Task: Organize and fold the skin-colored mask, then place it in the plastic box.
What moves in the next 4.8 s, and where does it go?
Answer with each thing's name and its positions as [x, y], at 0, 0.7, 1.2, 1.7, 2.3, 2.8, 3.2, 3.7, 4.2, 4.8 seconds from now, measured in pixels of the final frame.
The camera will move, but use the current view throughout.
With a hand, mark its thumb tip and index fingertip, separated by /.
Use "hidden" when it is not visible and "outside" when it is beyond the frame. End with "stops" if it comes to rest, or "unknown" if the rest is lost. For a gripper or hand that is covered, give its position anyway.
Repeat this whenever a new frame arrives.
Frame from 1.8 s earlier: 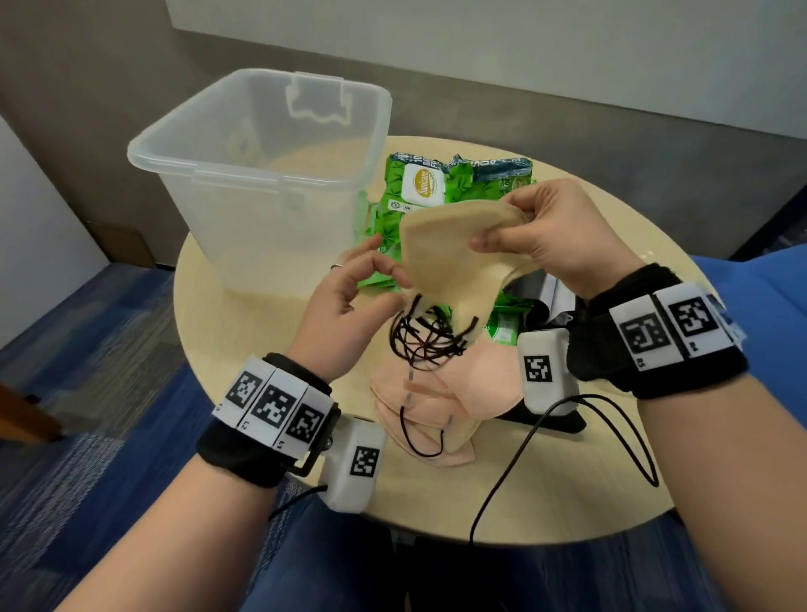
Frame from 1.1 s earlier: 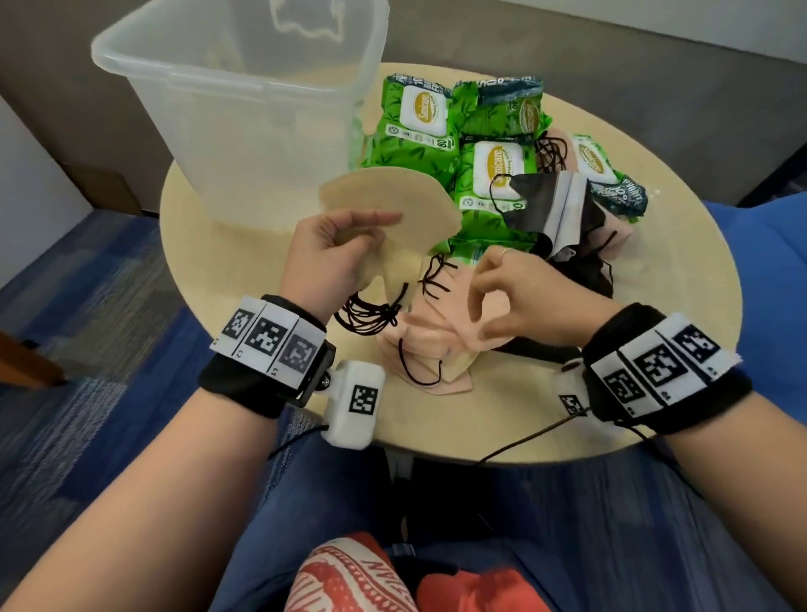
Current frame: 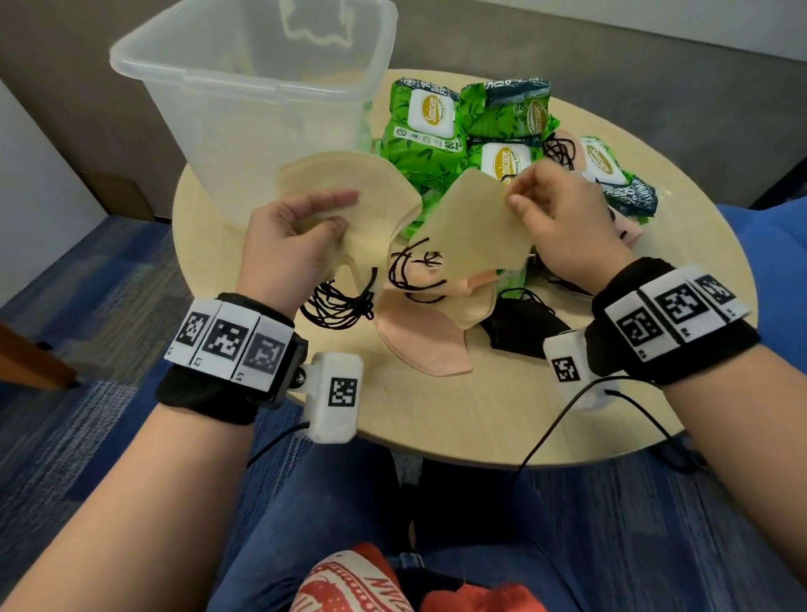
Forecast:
stack of beige masks: [359, 206] [371, 202] [375, 199] [363, 192] [361, 157] [388, 176] [393, 173] [424, 228] [417, 226] [400, 212]
beige mask: [473, 230] [445, 301] [441, 283] [480, 238] [492, 210] [461, 217] [459, 235] [452, 244] [427, 236] hidden
beige mask: [469, 307] hidden hidden [481, 171] [454, 155] [460, 218] [464, 263] [468, 315] [452, 365] [493, 271]
bunch of pink masks: [435, 275] [427, 276] [426, 272] [427, 258] [428, 240] [425, 315] [454, 333] [473, 364] [431, 333] [431, 333]
left hand: [341, 222]/[356, 191] [348, 221]/[368, 191] [353, 217]/[374, 187] [346, 208]/[363, 177] [358, 167]/[365, 149] [413, 202]/[425, 212] [410, 187]/[428, 197] [427, 238]/[428, 229] [404, 226]/[391, 221] [373, 222]/[379, 195]
right hand: [510, 196]/[503, 190] [480, 322]/[479, 322] [479, 304]/[481, 311] [507, 186]/[503, 185] [507, 135]/[506, 127] [467, 159]/[459, 156] [467, 170]/[458, 170] [425, 193]/[414, 170] [459, 336]/[446, 297] [491, 253]/[503, 242]

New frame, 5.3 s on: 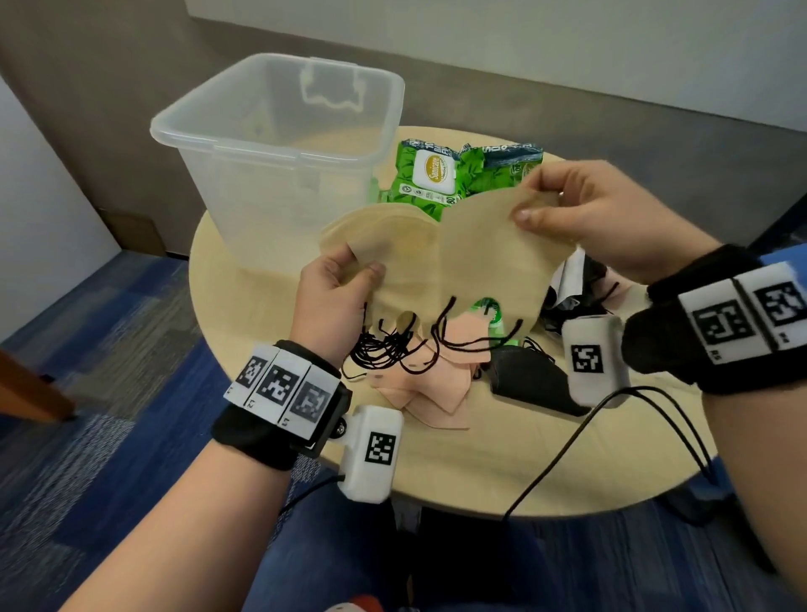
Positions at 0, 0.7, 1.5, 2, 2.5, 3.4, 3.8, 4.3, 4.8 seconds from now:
stack of beige masks: [397, 256] [399, 250] [392, 239] [391, 231] [399, 232] [431, 262] [434, 269] [443, 276] [477, 283]
beige mask: [498, 252] [462, 300] [453, 290] [441, 276] [452, 282] [443, 281] hidden hidden hidden
left hand: [380, 267]/[388, 239] [378, 251]/[387, 240] [412, 271]/[416, 257] [393, 252]/[416, 249] [437, 275]/[429, 249] [414, 276]/[442, 269] [421, 277]/[438, 263] [440, 285]/[456, 275] [477, 296]/[493, 283]
right hand: [507, 218]/[513, 213] [462, 275]/[464, 274] [465, 266]/[465, 258] [440, 250]/[435, 218] [445, 256]/[450, 242] [431, 254]/[452, 202] [438, 262]/[451, 259] [455, 261]/[446, 217] [490, 258]/[482, 236]

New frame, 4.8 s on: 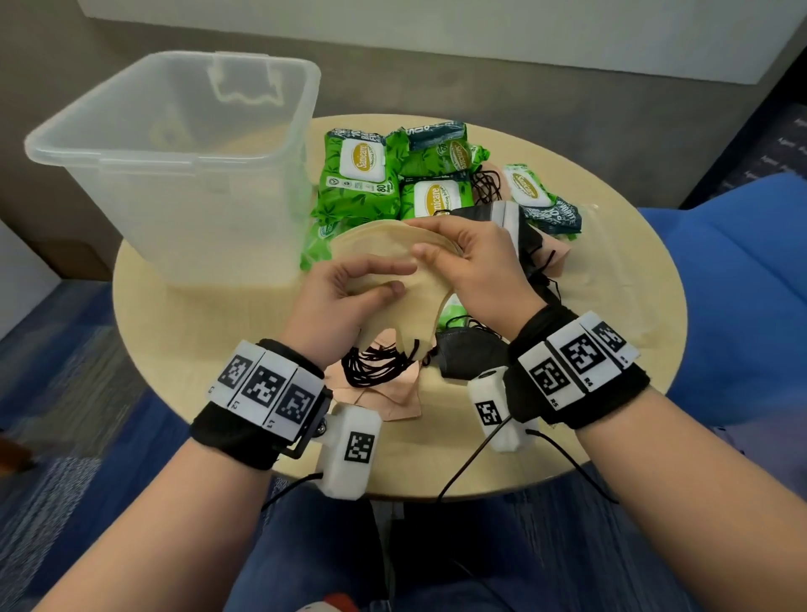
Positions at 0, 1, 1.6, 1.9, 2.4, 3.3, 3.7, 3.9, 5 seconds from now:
stack of beige masks: [401, 271] [305, 251] [289, 259] [293, 259] [324, 262] [320, 240] [299, 249] [297, 247] [290, 235]
bunch of pink masks: [381, 385] [367, 356] [370, 323] [405, 267] [436, 203] [394, 177] [351, 230] [346, 242] [346, 258]
single pink mask: [393, 408] [393, 408] [378, 353] [400, 316] [412, 248] [396, 309] [391, 336] stops
left hand: [402, 284]/[414, 269] [295, 256]/[299, 233] [277, 265]/[280, 239] [283, 264]/[286, 237] [312, 270]/[317, 242] [323, 242]/[331, 231] [367, 246]/[374, 262] [358, 256]/[358, 243] [327, 234]/[346, 264]
right hand: [411, 244]/[402, 222] [395, 390]/[350, 307] [383, 286]/[374, 285] [417, 253]/[412, 247] [446, 189]/[434, 185] [419, 178]/[406, 181] [378, 225]/[377, 209] [376, 241]/[387, 204] [370, 252]/[379, 230]

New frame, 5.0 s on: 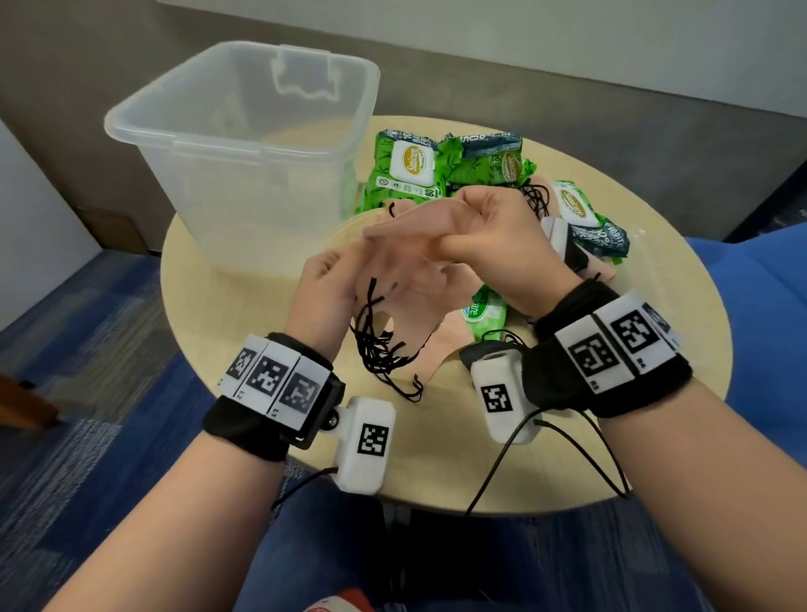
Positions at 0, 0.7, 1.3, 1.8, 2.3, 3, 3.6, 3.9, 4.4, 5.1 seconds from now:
stack of beige masks: [351, 232] [323, 221] [353, 220] [363, 229] [377, 232] [347, 221] [338, 212] [365, 216] [372, 226] [352, 216]
bunch of pink masks: [414, 262] [423, 252] [441, 266] [433, 280] [430, 297] [434, 246] [459, 233] [444, 270] [445, 272] [435, 263]
left hand: [388, 235]/[399, 267] [370, 255]/[373, 236] [394, 267]/[388, 236] [402, 271]/[398, 243] [409, 285]/[413, 246] [376, 236]/[390, 218] [384, 253]/[372, 222] [397, 260]/[394, 229] [423, 273]/[413, 238] [382, 250]/[387, 226]
right hand: [426, 257]/[438, 236] [517, 273]/[509, 254] [497, 213]/[451, 213] [461, 261]/[455, 231] [432, 286]/[430, 274] [474, 225]/[495, 219] [535, 170]/[544, 167] [461, 239]/[458, 230] [471, 237]/[458, 212] [537, 246]/[522, 240]

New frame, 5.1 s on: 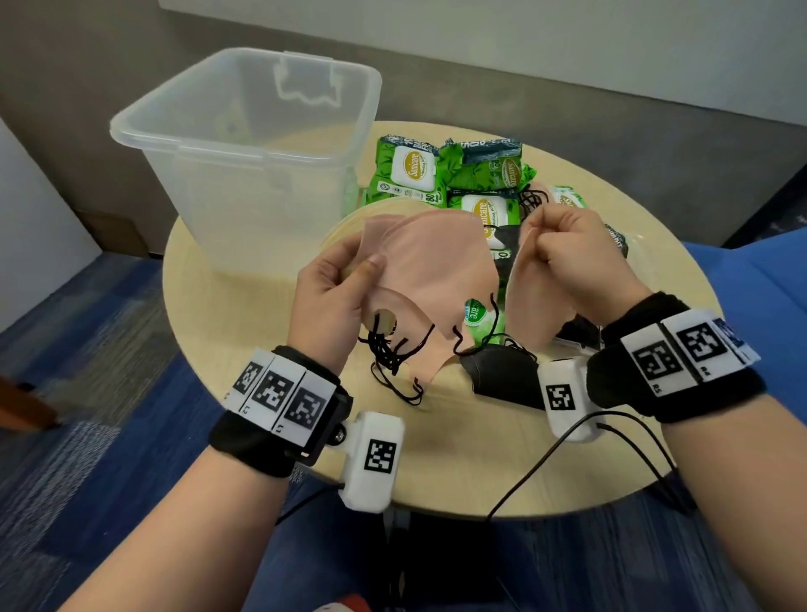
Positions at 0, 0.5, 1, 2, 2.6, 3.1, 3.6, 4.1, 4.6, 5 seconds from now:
stack of beige masks: [353, 221] [342, 228] [391, 210] [377, 210] [369, 219] [367, 209] [375, 206] [353, 225] [375, 222] [405, 228]
bunch of pink masks: [435, 268] [447, 255] [430, 297] [430, 271] [424, 290] [428, 283] [429, 277] [460, 254] [429, 300] [438, 303]
left hand: [383, 255]/[388, 230] [359, 257]/[368, 237] [377, 253]/[374, 204] [409, 248]/[403, 247] [407, 276]/[406, 240] [371, 279]/[389, 231] [385, 277]/[405, 244] [359, 255]/[356, 213] [378, 238]/[394, 251] [404, 285]/[403, 230]
right hand: [536, 251]/[521, 245] [485, 227]/[504, 236] [398, 281]/[402, 284] [459, 247]/[471, 235] [409, 275]/[416, 231] [438, 293]/[441, 282] [439, 278]/[440, 264] [470, 252]/[475, 245] [450, 296]/[456, 278] [453, 288]/[456, 282]

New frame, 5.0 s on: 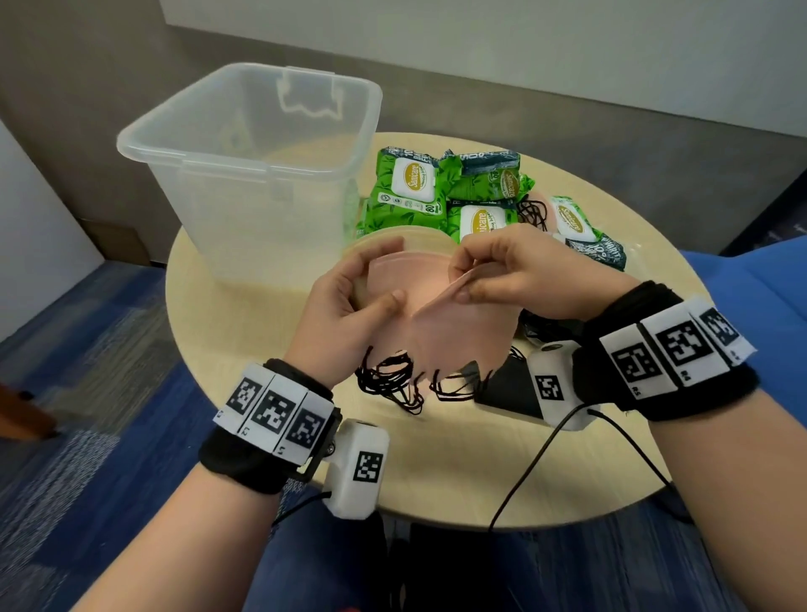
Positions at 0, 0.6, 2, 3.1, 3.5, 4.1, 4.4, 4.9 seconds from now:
bunch of pink masks: [439, 313] [433, 290] [416, 303] [451, 286] [465, 278] [450, 313] [416, 289] [420, 280]
black and grey mask: [562, 250] [562, 250] [562, 250] [562, 250] [562, 250] [562, 250] [562, 250] [539, 233]
left hand: [405, 295]/[404, 241] [390, 293]/[422, 268] [406, 283]/[410, 257] [428, 330]/[385, 221] [410, 317]/[404, 223] [442, 316]/[456, 298] [404, 296]/[418, 282] [408, 289]/[421, 274]
right hand: [454, 298]/[456, 292] [456, 277]/[455, 269] [415, 266]/[454, 236] [458, 271]/[461, 265] [481, 263]/[480, 250] [462, 272]/[461, 266] [586, 292]/[591, 279] [580, 248]/[573, 239]

